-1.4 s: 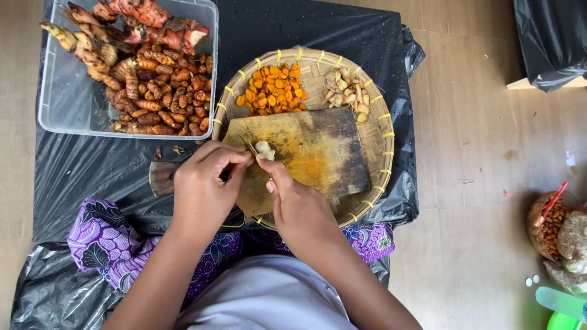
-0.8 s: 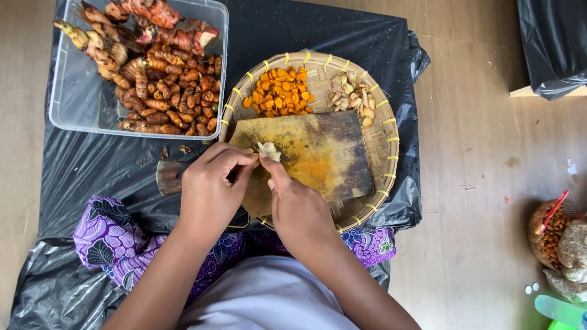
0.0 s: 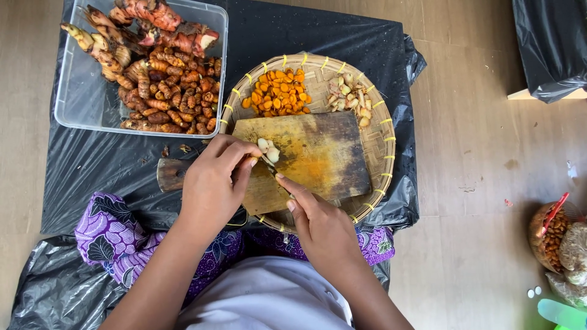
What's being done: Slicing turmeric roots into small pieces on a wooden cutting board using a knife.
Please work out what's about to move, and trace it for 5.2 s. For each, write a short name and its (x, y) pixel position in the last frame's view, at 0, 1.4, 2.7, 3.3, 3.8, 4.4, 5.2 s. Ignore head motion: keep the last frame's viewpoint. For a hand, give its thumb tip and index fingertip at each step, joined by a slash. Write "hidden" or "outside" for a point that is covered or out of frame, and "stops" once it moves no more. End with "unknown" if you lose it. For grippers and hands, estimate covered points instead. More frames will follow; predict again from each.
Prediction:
small knife with wooden handle: (278, 176) (278, 187) (289, 189) (288, 185) (284, 189) (274, 176) (277, 184)
right hand: (295, 207)/(284, 177) (299, 216)/(285, 185) (295, 205)/(293, 172) (293, 199)/(288, 172) (292, 211)/(277, 174) (284, 202)/(272, 165) (285, 207)/(276, 173)

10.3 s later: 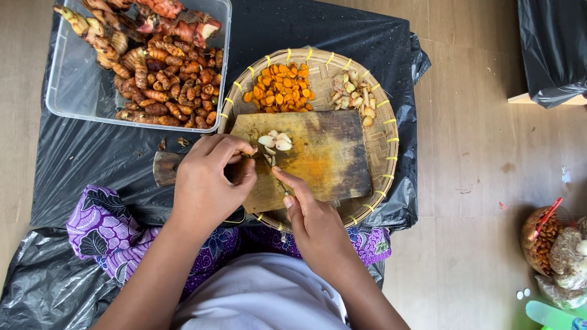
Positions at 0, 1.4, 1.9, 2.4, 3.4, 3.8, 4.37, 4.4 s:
small knife with wooden handle: (282, 186) (278, 187) (267, 167) (278, 188) (266, 165) (263, 164) (267, 173) (267, 172)
right hand: (290, 201)/(278, 169) (284, 203)/(272, 169) (274, 177)/(260, 150) (285, 205)/(278, 173) (274, 186)/(265, 152) (272, 178)/(258, 153) (279, 190)/(266, 164) (278, 190)/(266, 163)

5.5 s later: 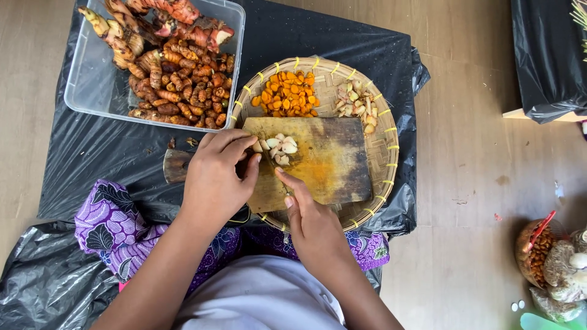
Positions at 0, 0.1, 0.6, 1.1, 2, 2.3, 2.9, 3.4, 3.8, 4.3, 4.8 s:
small knife with wooden handle: (283, 185) (284, 184) (286, 183) (283, 181) (273, 177) (276, 178) (287, 193) (282, 187) (277, 176) (277, 178) (272, 172)
small piece of pale root: (257, 147) (258, 149) (260, 155) (262, 154) (260, 163) (263, 160) (261, 156) stops
left hand: (252, 160)/(254, 141) (253, 162)/(256, 147) (254, 165)/(256, 153) (255, 162)/(258, 154) (257, 164)/(254, 165) (257, 162)/(257, 165) (254, 165)/(254, 161) stops
right hand: (291, 202)/(281, 171) (291, 201)/(281, 169) (291, 200)/(281, 168) (289, 197)/(281, 166) (282, 190)/(269, 166) (285, 195)/(273, 167) (298, 214)/(292, 185) (288, 206)/(278, 172) (283, 197)/(279, 164) (284, 191)/(274, 166) (282, 188)/(271, 162)

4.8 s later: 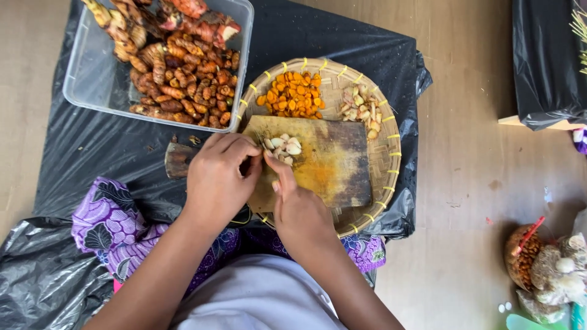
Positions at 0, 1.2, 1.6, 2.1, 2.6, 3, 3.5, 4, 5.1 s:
small knife with wooden handle: (272, 170) (288, 182) (284, 185) (272, 165) (280, 177) (276, 174) (292, 190) (284, 186) (280, 170)
left hand: (256, 152)/(254, 155) (255, 162)/(259, 156) (256, 161)/(257, 157) (257, 161)/(255, 162) (258, 161)/(257, 158) (259, 157)/(255, 161) (249, 167)/(251, 163) (255, 161)/(257, 155) (259, 152)/(256, 154)
right hand: (281, 186)/(271, 159) (298, 205)/(289, 172) (292, 203)/(285, 169) (282, 186)/(276, 152) (287, 200)/(284, 167) (287, 188)/(275, 162) (309, 213)/(292, 183) (292, 206)/(283, 171) (289, 180)/(276, 158)

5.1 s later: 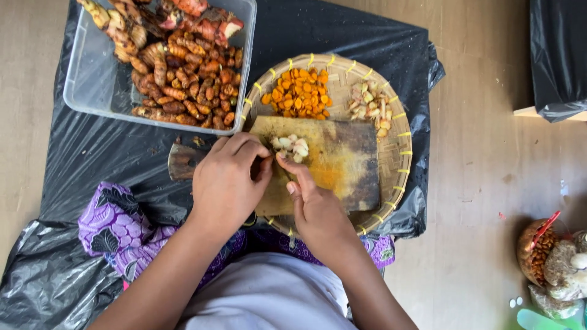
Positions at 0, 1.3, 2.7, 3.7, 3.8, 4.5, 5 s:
small knife with wooden handle: (286, 172) (263, 182) (281, 189) stops
bunch of pale root slices: (291, 148) (291, 148) (369, 134) (386, 107) stops
left hand: (265, 155)/(262, 157) (253, 173)/(256, 162) (353, 138)/(355, 128) (346, 109)/(349, 112) (333, 120)/(337, 117) (330, 139)/(324, 141) (367, 104)/(375, 97)
right hand: (296, 183)/(282, 160) (280, 205)/(273, 184) (365, 148)/(373, 130) (360, 147)/(356, 134) (340, 155)/(342, 129) (344, 144)/(343, 139) (381, 150)/(381, 143)

